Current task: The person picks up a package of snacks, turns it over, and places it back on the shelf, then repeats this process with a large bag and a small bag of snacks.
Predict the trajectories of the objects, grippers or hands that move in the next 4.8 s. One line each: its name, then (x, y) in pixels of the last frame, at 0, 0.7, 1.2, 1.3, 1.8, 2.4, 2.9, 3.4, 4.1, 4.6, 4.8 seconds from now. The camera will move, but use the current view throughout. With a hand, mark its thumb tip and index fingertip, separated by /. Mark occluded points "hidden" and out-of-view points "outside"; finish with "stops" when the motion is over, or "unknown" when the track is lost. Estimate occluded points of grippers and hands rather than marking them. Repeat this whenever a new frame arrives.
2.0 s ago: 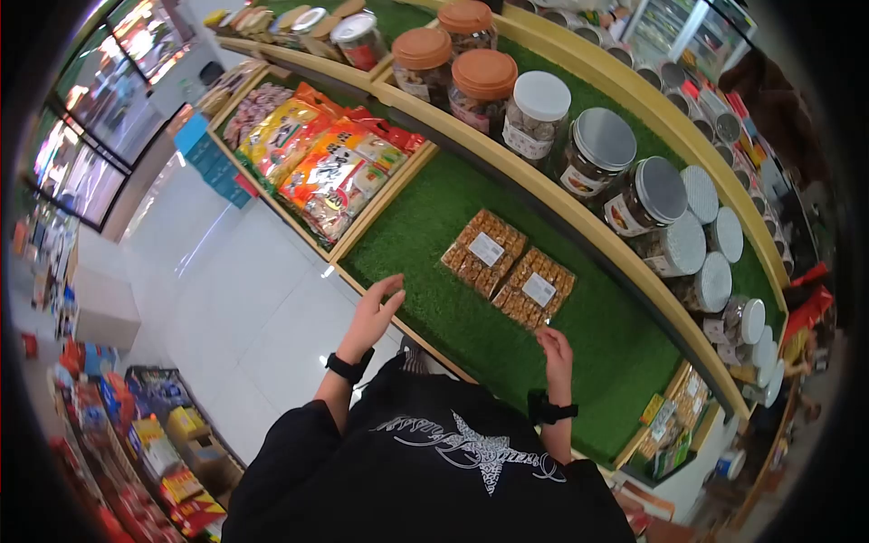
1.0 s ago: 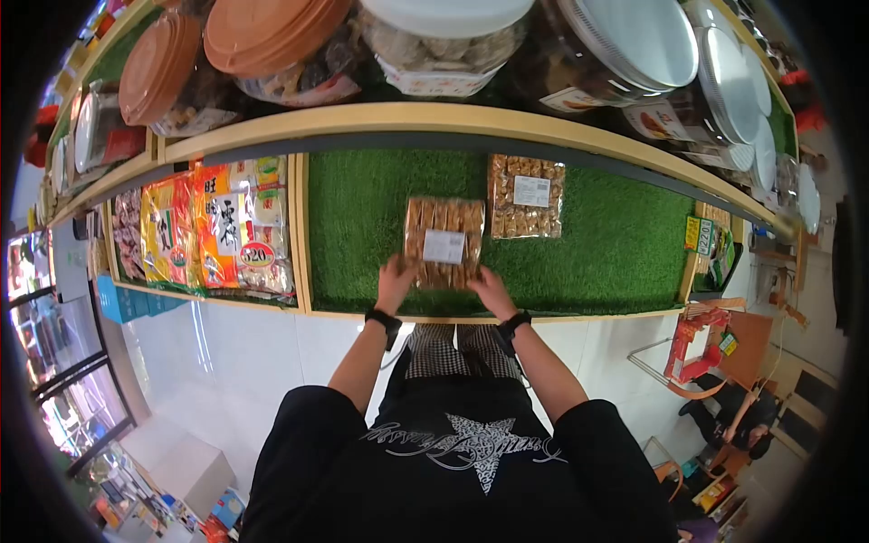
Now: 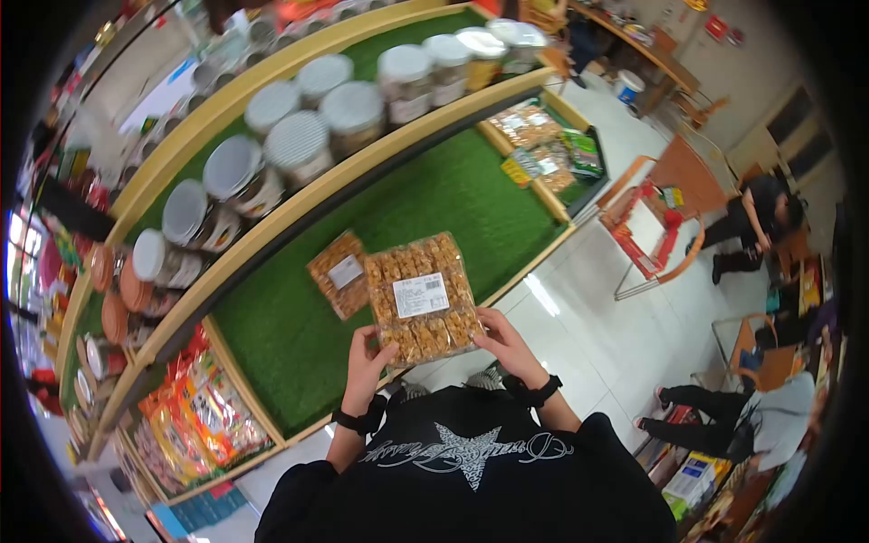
clear pack of golden pastries: (421, 299) (648, 296) (668, 239) (669, 222) (636, 165) (603, 124) (559, 109) (538, 115) stops
left hand: (394, 346)/(379, 329) (619, 315)/(614, 275) (642, 248)/(636, 217) (643, 230)/(638, 200) (620, 180)/(604, 156) (609, 140)/(582, 131) (563, 125)/(542, 118) (555, 126)/(537, 123) (562, 173)/(548, 175) (627, 311)/(611, 320) (648, 366)/(635, 378)
right hand: (476, 337)/(474, 312) (654, 352)/(660, 334) (677, 289)/(680, 277) (678, 270)/(682, 259) (660, 204)/(658, 193) (632, 144)/(624, 137) (587, 119)/(579, 114) (559, 127)/(553, 122) (564, 142)/(557, 132) (576, 206)/(566, 201) (584, 254)/(574, 252)

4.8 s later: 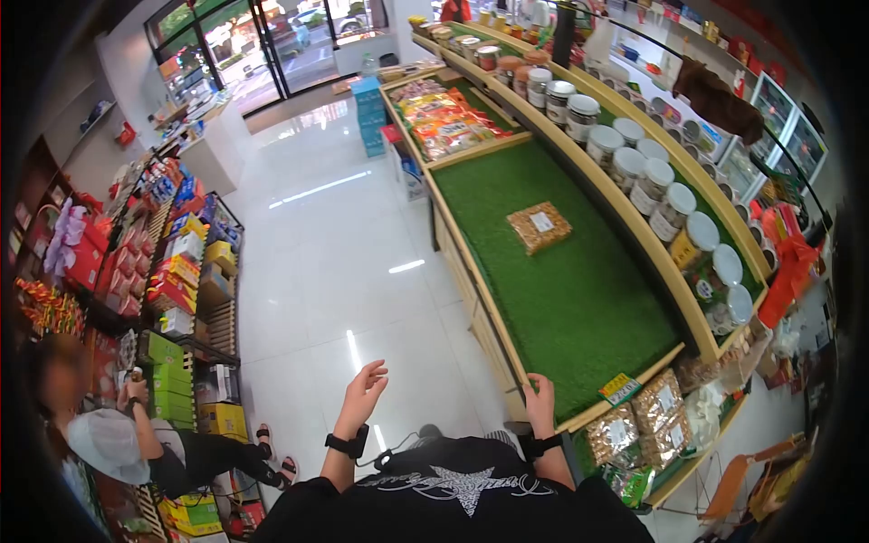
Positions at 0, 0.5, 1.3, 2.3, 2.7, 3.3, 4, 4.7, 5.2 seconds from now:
clear pack of golden pastries: (539, 227) (539, 227) (539, 227) (539, 227) (525, 237) (516, 242) (470, 401) (501, 485) (620, 484)
left hand: (384, 380)/(382, 362) (340, 373)/(335, 359) (412, 227)/(407, 217) (505, 196)/(509, 201) (504, 225)/(506, 221) (497, 223)/(503, 230) (460, 349)/(502, 358) (495, 429)/(531, 448) (599, 435)/(633, 440)
right hand: (526, 388)/(530, 378) (489, 332)/(494, 322) (541, 261)/(545, 261) (525, 241)/(535, 249) (510, 246)/(523, 261) (494, 259)/(503, 266) unknown

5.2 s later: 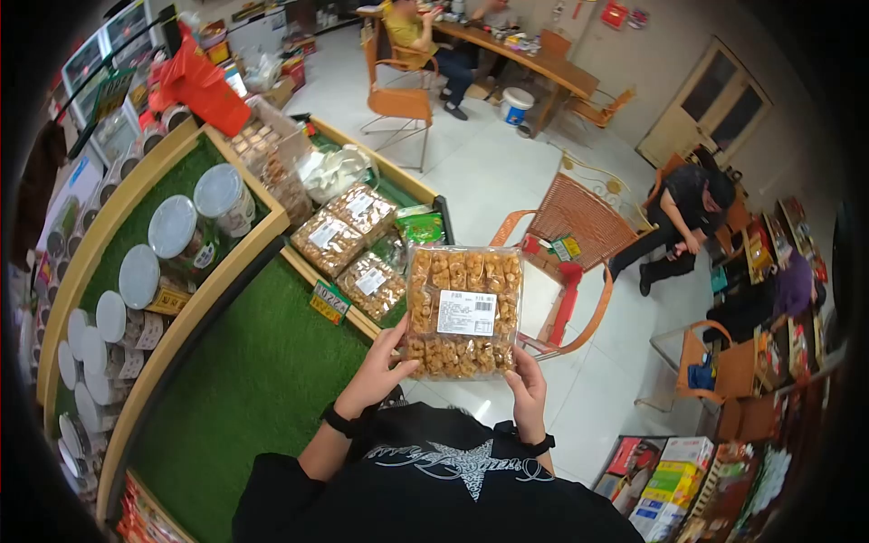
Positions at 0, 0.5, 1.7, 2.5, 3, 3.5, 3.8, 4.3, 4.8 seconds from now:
clear pack of golden pastries: (464, 312) (424, 272) (370, 273) (382, 294) (382, 294) hidden hidden hidden hidden
left hand: (416, 364)/(407, 314) (410, 331)/(384, 293) (377, 291)/(368, 288) outside outside outside outside outside unknown
right hand: (508, 373)/(513, 349) (484, 297)/(477, 280) (406, 281)/(395, 277) (396, 416)/(386, 421) (382, 501)/(376, 502) (290, 539)/(285, 536) outside outside outside

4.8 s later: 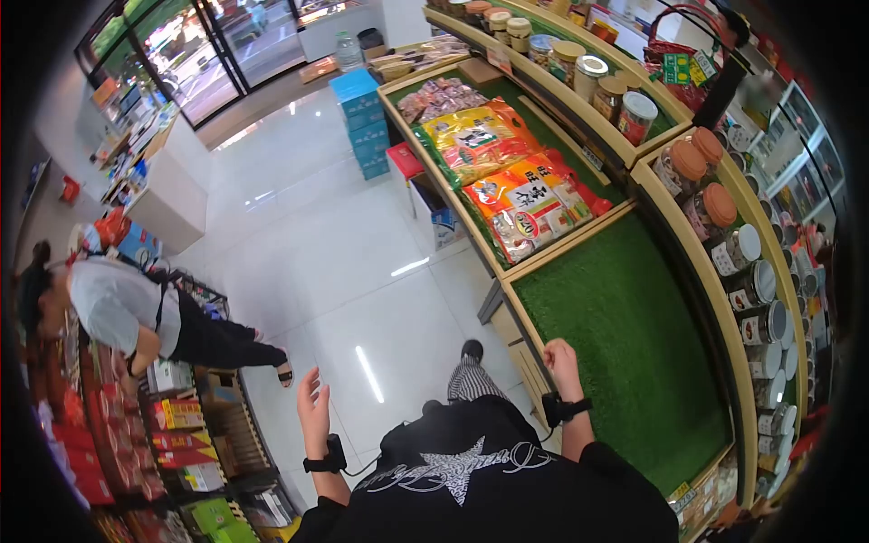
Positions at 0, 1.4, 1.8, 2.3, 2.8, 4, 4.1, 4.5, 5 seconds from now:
orange and red rice cracker bag: (534, 204) (534, 204) (526, 208) (522, 214) (524, 209) (544, 402) (530, 427) (524, 489) (582, 533)
left hand: (326, 389)/(315, 370) (493, 154)/(494, 150) (493, 177)/(494, 181) (490, 190)/(494, 194) (492, 189)/(490, 190) (536, 333)/(552, 341) (531, 355)/(544, 366) (549, 425)/(557, 439) (614, 469)/(623, 478)
right hand: (553, 343)/(548, 352) (572, 234)/(569, 237) (520, 243)/(530, 245) (519, 249)/(531, 261) (528, 226)/(537, 248) (482, 437)/(484, 452) (460, 450)/(462, 467) (450, 488)/(446, 499) (515, 533)/outside

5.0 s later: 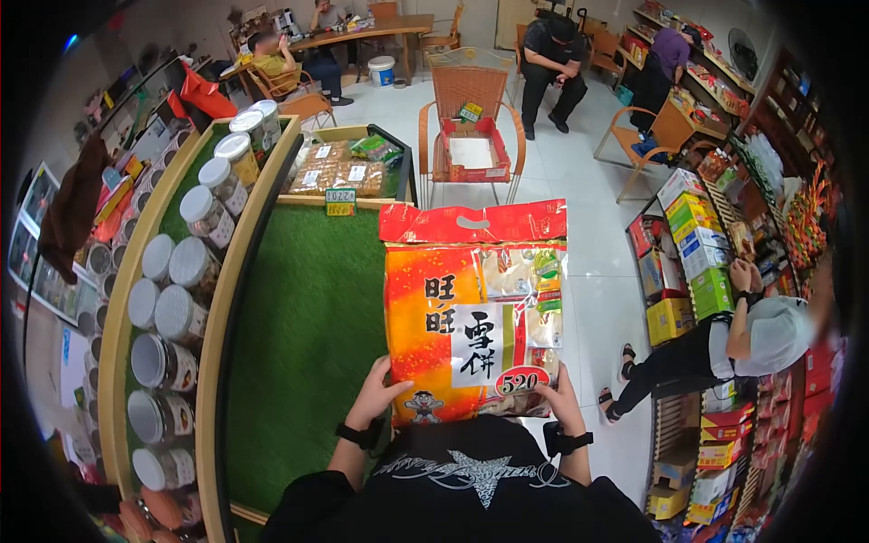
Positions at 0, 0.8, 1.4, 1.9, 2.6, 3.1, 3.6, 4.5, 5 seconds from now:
orange and red rice cracker bag: (475, 323) (461, 206) (465, 166) (411, 152) (350, 146) (336, 167) (334, 161) (331, 172) (331, 172)
left hand: (410, 384)/(404, 356) (430, 260)/(416, 244) (445, 206)/(431, 200) (390, 188)/(375, 186) (352, 159)/(341, 165) (370, 171)/(348, 186) (365, 164)/(356, 180) (584, 252)/(588, 268) (601, 313)/(606, 328)
right hand: (538, 385)/(549, 359) (528, 238)/(528, 222) (528, 193)/(526, 182) (466, 154)/(464, 150) (386, 124)/(378, 124) (372, 148)/(365, 146) (369, 143)/(362, 135) (423, 238)/(408, 244) (433, 326)/(426, 339)

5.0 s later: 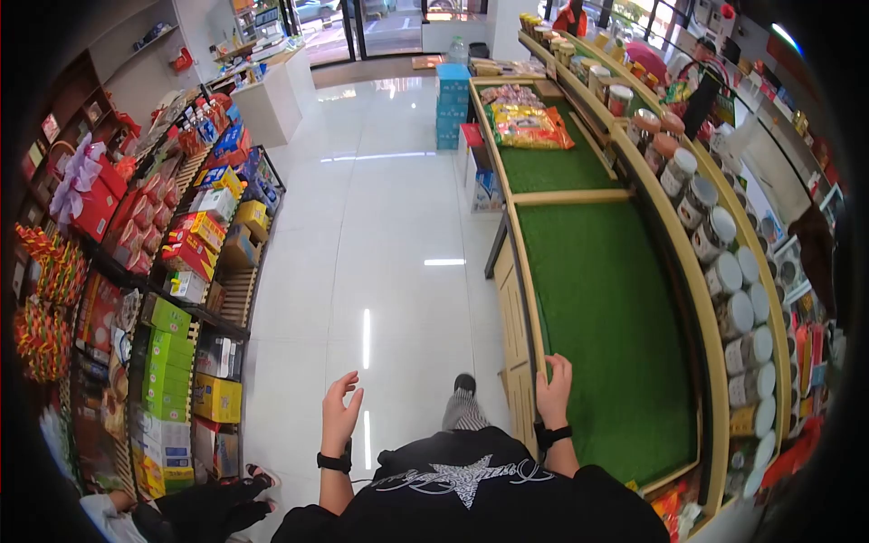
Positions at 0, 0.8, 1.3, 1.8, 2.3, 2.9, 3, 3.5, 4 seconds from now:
yellow rice cracker bag: (531, 129) (531, 129) (531, 129) (531, 129) (531, 129) (526, 135) (525, 139) (524, 138) (529, 149)
left hand: (360, 392)/(355, 374) (420, 238)/(412, 223) (383, 154)/(379, 145) (396, 123)/(394, 116) (456, 88)/(456, 82) (495, 111)/(497, 112) (496, 113)/(497, 111) (495, 116)/(494, 120) (505, 119)/(502, 124)
right hand: (542, 375)/(548, 360) (560, 264)/(562, 253) (503, 178)/(508, 170) (506, 157)/(513, 153) (531, 135)/(537, 137) (513, 149)/(514, 156) (508, 150)/(513, 162) (514, 134)/(516, 146) (513, 142)/(509, 156)

